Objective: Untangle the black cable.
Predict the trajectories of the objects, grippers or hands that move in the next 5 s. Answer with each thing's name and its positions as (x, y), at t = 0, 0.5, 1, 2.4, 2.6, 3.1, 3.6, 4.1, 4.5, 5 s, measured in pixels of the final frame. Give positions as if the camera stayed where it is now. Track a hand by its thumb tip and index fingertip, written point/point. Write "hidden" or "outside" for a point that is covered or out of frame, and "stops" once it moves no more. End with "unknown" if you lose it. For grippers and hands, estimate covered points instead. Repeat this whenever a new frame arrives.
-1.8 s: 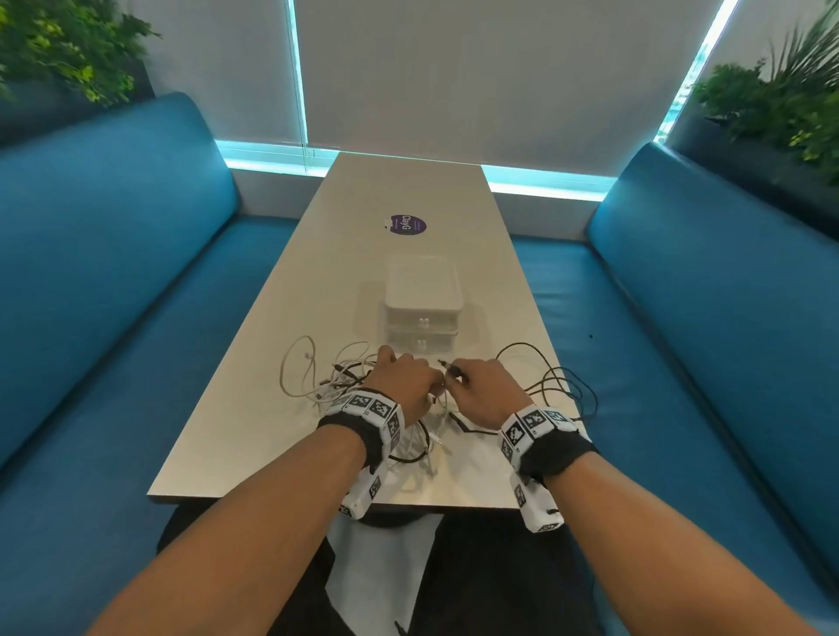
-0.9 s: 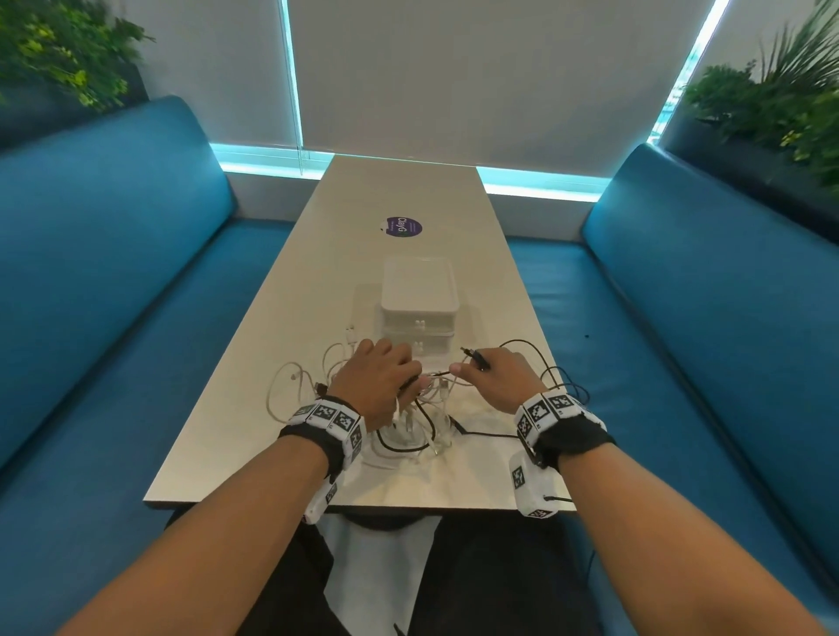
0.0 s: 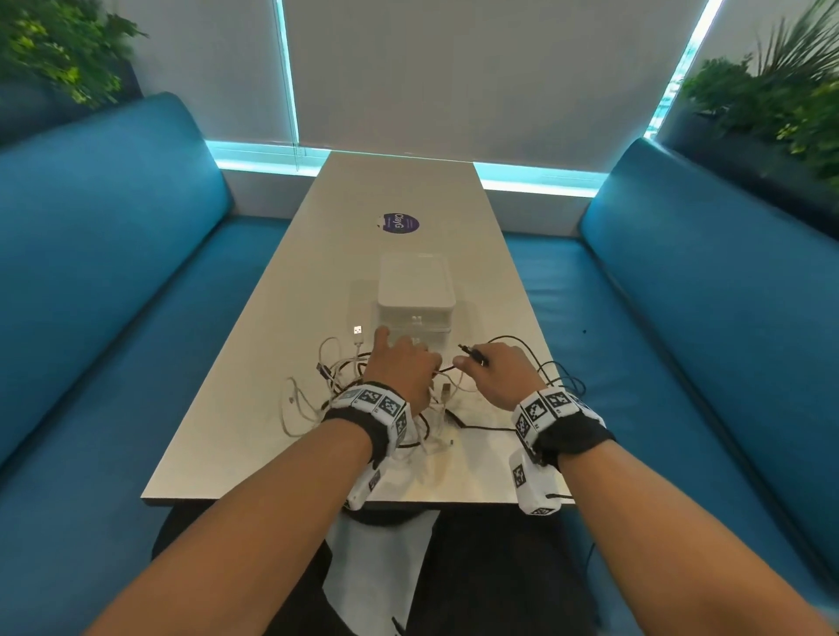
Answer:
black cable: (540, 367) (552, 370) (542, 375) (543, 375) (543, 375) (544, 375) (547, 375) (547, 379) stops
tangled white cable: (347, 378) (352, 379) (355, 378) (387, 426) (392, 431) (392, 434) (388, 418) (389, 422) (379, 412) (388, 416)
left hand: (420, 382)/(427, 376) (420, 398)/(426, 397) (423, 403)/(427, 405) (419, 401)/(404, 385) (435, 400)/(417, 380) (432, 394)/(427, 377) (409, 395)/(419, 377) (398, 387)/(433, 382) (397, 383)/(418, 368) (404, 391)/(421, 393)
right hand: (456, 355)/(477, 377) (464, 374)/(470, 358) (453, 378)/(453, 382) (454, 372)/(458, 386) (456, 371)/(460, 382) (454, 372)/(468, 382) (454, 369)/(468, 378) (470, 375)/(483, 382) (471, 374)/(485, 379) (476, 368)/(487, 375)

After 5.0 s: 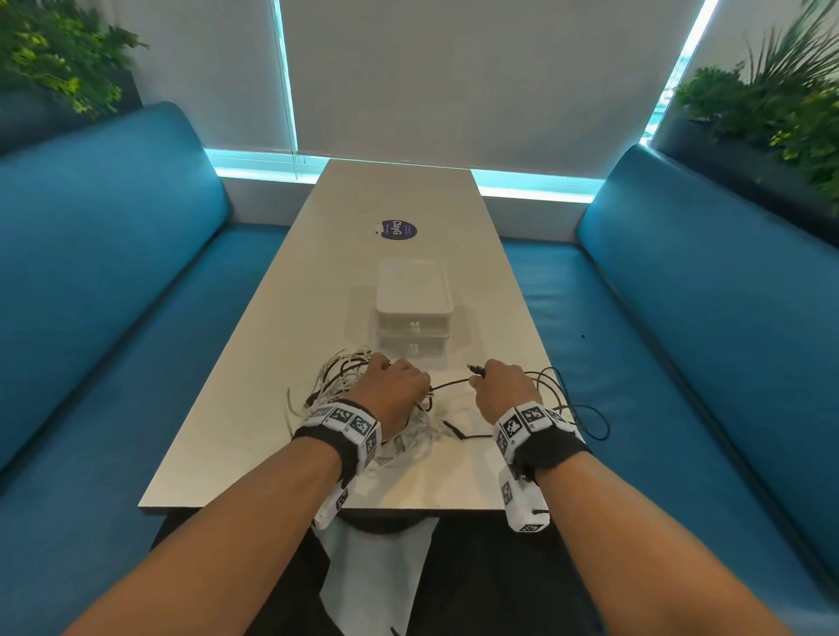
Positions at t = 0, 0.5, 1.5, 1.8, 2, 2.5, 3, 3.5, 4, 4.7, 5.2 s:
black cable: (551, 386) (548, 385) (556, 391) (548, 398) (514, 404) (538, 404) (537, 404) (540, 403) (543, 399) (541, 397) (477, 392)
tangled white cable: (387, 422) (390, 425) (391, 426) (391, 430) (386, 429) (380, 429) (336, 395) (386, 410) (389, 409) (377, 413) (343, 398)
left hand: (402, 397)/(419, 399) (395, 381)/(414, 371) (381, 396)/(402, 376) (386, 401)/(407, 381) (384, 393)/(398, 381) (419, 388)/(405, 385) (417, 404)/(420, 403) (352, 364)/(347, 348) (379, 331)/(388, 338) (432, 378)/(420, 386) (430, 391)/(418, 398)
right hand: (474, 374)/(486, 380) (476, 375)/(488, 384) (500, 390)/(512, 390) (447, 441)/(466, 417) (531, 399)/(532, 390) (433, 416)/(444, 423) (438, 423)/(441, 426) (457, 396)/(460, 403) (440, 359)/(434, 371) (441, 353)/(446, 385) (493, 375)/(494, 382)

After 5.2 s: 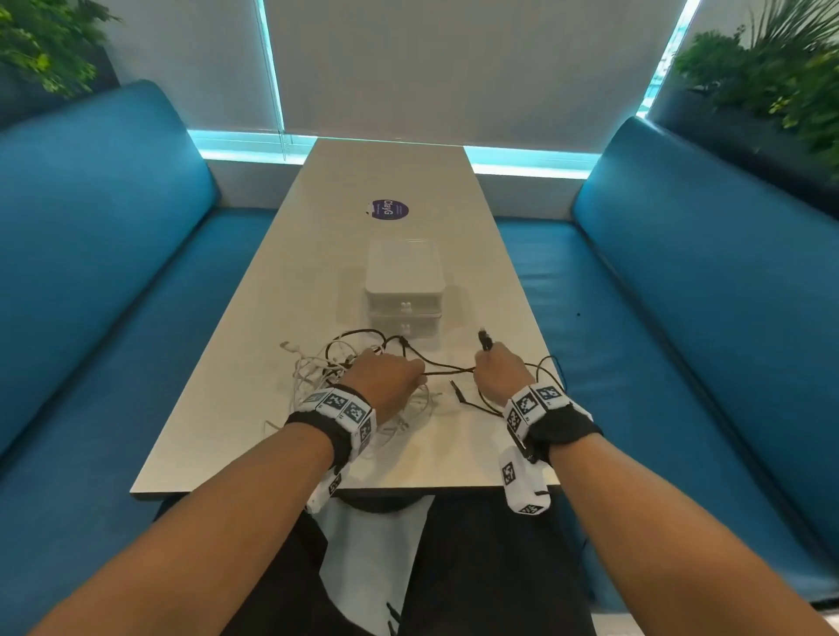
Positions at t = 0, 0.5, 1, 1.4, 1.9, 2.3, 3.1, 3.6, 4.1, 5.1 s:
black cable: (469, 371) (532, 369) (536, 372) (532, 369) (536, 369) (533, 365) (530, 369) (534, 367) (534, 365) (534, 374)
tangled white cable: (334, 380) (335, 376) (380, 404) (389, 409) (387, 411) (391, 412) (385, 397) (334, 331) (334, 365) (339, 376)
left hand: (422, 371)/(410, 379) (426, 385)/(412, 385) (412, 368)/(399, 375) (412, 368)/(408, 367) (388, 361)/(388, 356) (398, 370)/(394, 373) (376, 375)/(392, 355) (386, 370)/(405, 346) (404, 362)/(394, 361) (384, 372)/(373, 387)
right hand: (485, 354)/(487, 361) (445, 338)/(435, 346) (457, 357)/(461, 358) (440, 350)/(437, 360) (441, 357)/(445, 365) (468, 348)/(477, 357) (428, 347)/(443, 359) (447, 341)/(457, 355) (464, 353)/(472, 362) (447, 370)/(454, 379)

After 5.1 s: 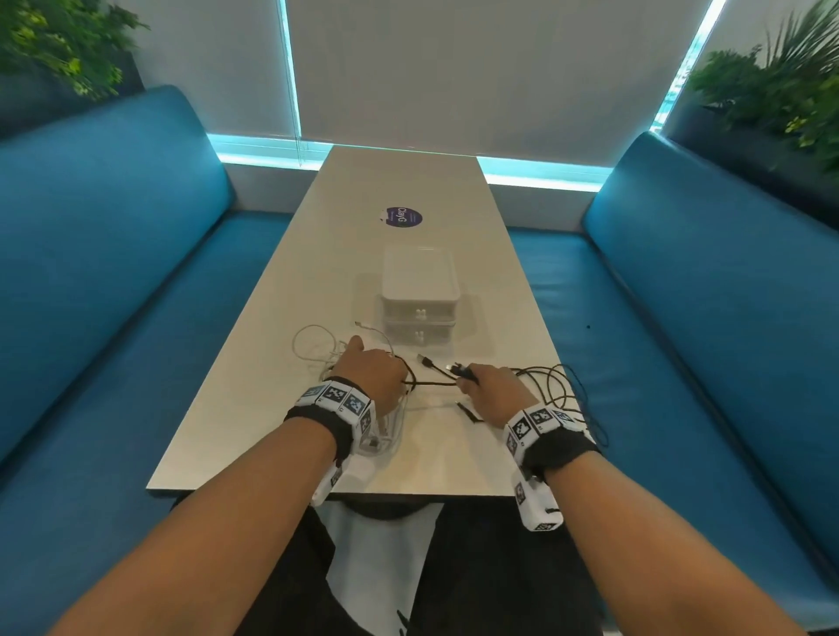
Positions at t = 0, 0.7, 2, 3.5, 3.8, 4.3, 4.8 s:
black cable: (548, 386) (544, 391) (551, 375) (541, 378) (542, 365) (539, 375) (540, 364)
tangled white cable: (354, 380) (352, 375) (349, 371) (347, 373) (359, 380) (359, 371) (377, 405)
left hand: (398, 378)/(387, 393) (405, 386)/(401, 398) (394, 387)/(399, 396) (410, 389)/(409, 386) (408, 390)/(404, 385) (413, 385)/(420, 389) (412, 383)/(409, 380)
right hand: (461, 378)/(467, 387) (424, 383)/(422, 395) (485, 372)/(487, 378) (430, 381)/(438, 399) (474, 363)/(478, 377) (437, 380)/(440, 395) (480, 362)/(483, 376)

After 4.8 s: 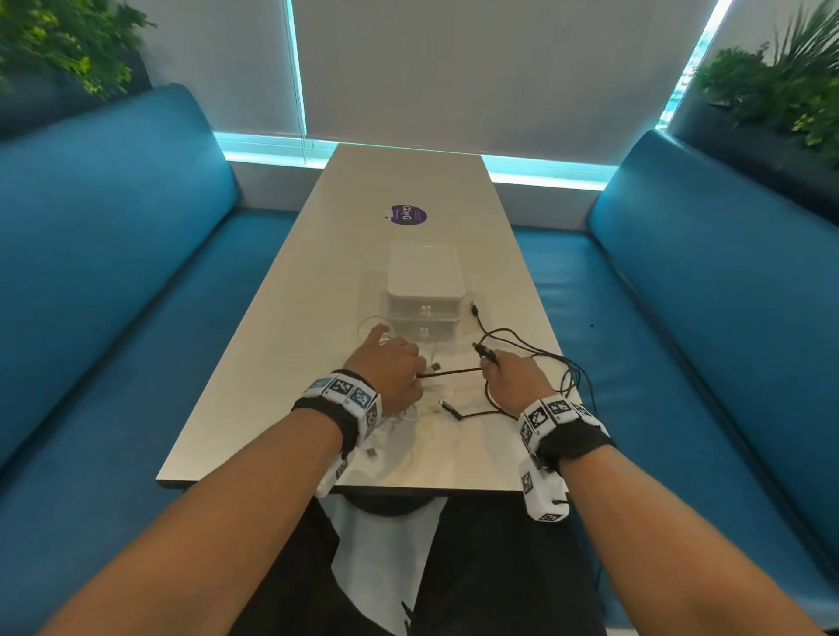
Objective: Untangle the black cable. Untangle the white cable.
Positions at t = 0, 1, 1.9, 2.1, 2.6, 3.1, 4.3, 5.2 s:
black cable: (544, 361) (543, 373) (549, 369) (546, 374) (542, 372) (543, 364) (539, 363) (509, 368)
tangled white cable: (383, 400) (362, 364) (361, 362) (361, 362) (359, 360) (340, 365) (328, 369) (340, 386)
left hand: (417, 379)/(414, 376) (417, 377)/(428, 373) (414, 390)/(414, 382) (418, 397)/(422, 379) (411, 394)/(415, 383) (407, 396)/(400, 391) (435, 388)/(430, 381) (374, 334)/(383, 329)
right hand: (484, 358)/(487, 373) (447, 366)/(449, 376) (486, 370)/(491, 377) (458, 366)/(464, 375) (454, 381)/(459, 390) (475, 370)/(483, 378) (481, 376)/(477, 361) (497, 372)/(500, 380)

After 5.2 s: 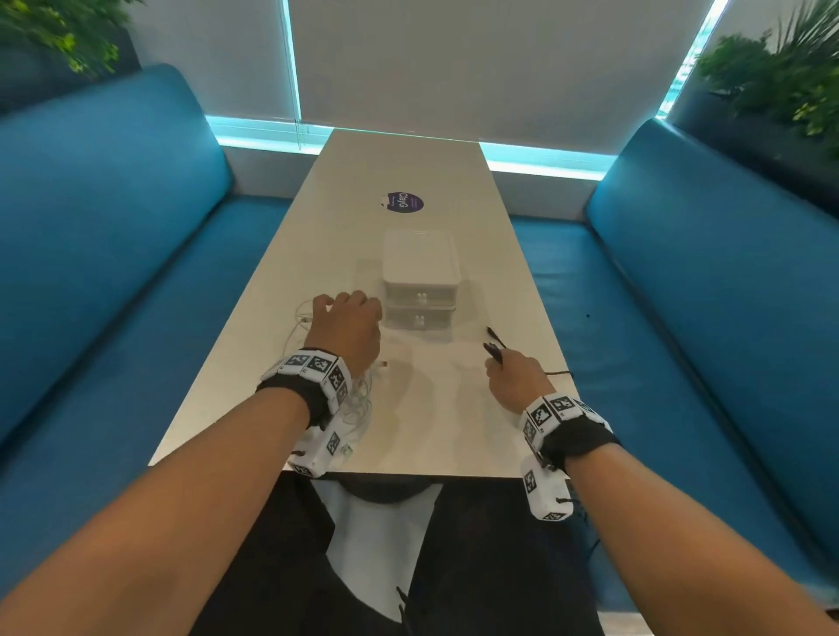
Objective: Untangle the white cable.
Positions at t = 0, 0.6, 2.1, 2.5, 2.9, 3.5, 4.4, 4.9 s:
black cable: (505, 357) (530, 394) (537, 378) (540, 378) (546, 385) (547, 382) (516, 346) (543, 383)
tangled white cable: (334, 374) (347, 394) (321, 363) (328, 364) (331, 354) (331, 370) (310, 380) (312, 382)
left hand: (369, 322)/(378, 316) (366, 339)/(354, 332) (419, 379)/(425, 384) (416, 393)/(422, 393) (416, 384)/(422, 385) (440, 369)/(442, 370) (411, 373)/(412, 382) (414, 373)/(426, 381)
right hand: (493, 360)/(495, 368) (387, 360)/(393, 354) (472, 352)/(470, 353) (457, 336)/(447, 355) (459, 376)/(463, 380) (458, 367)/(450, 379) (517, 349)/(521, 356) (454, 360)/(447, 349)

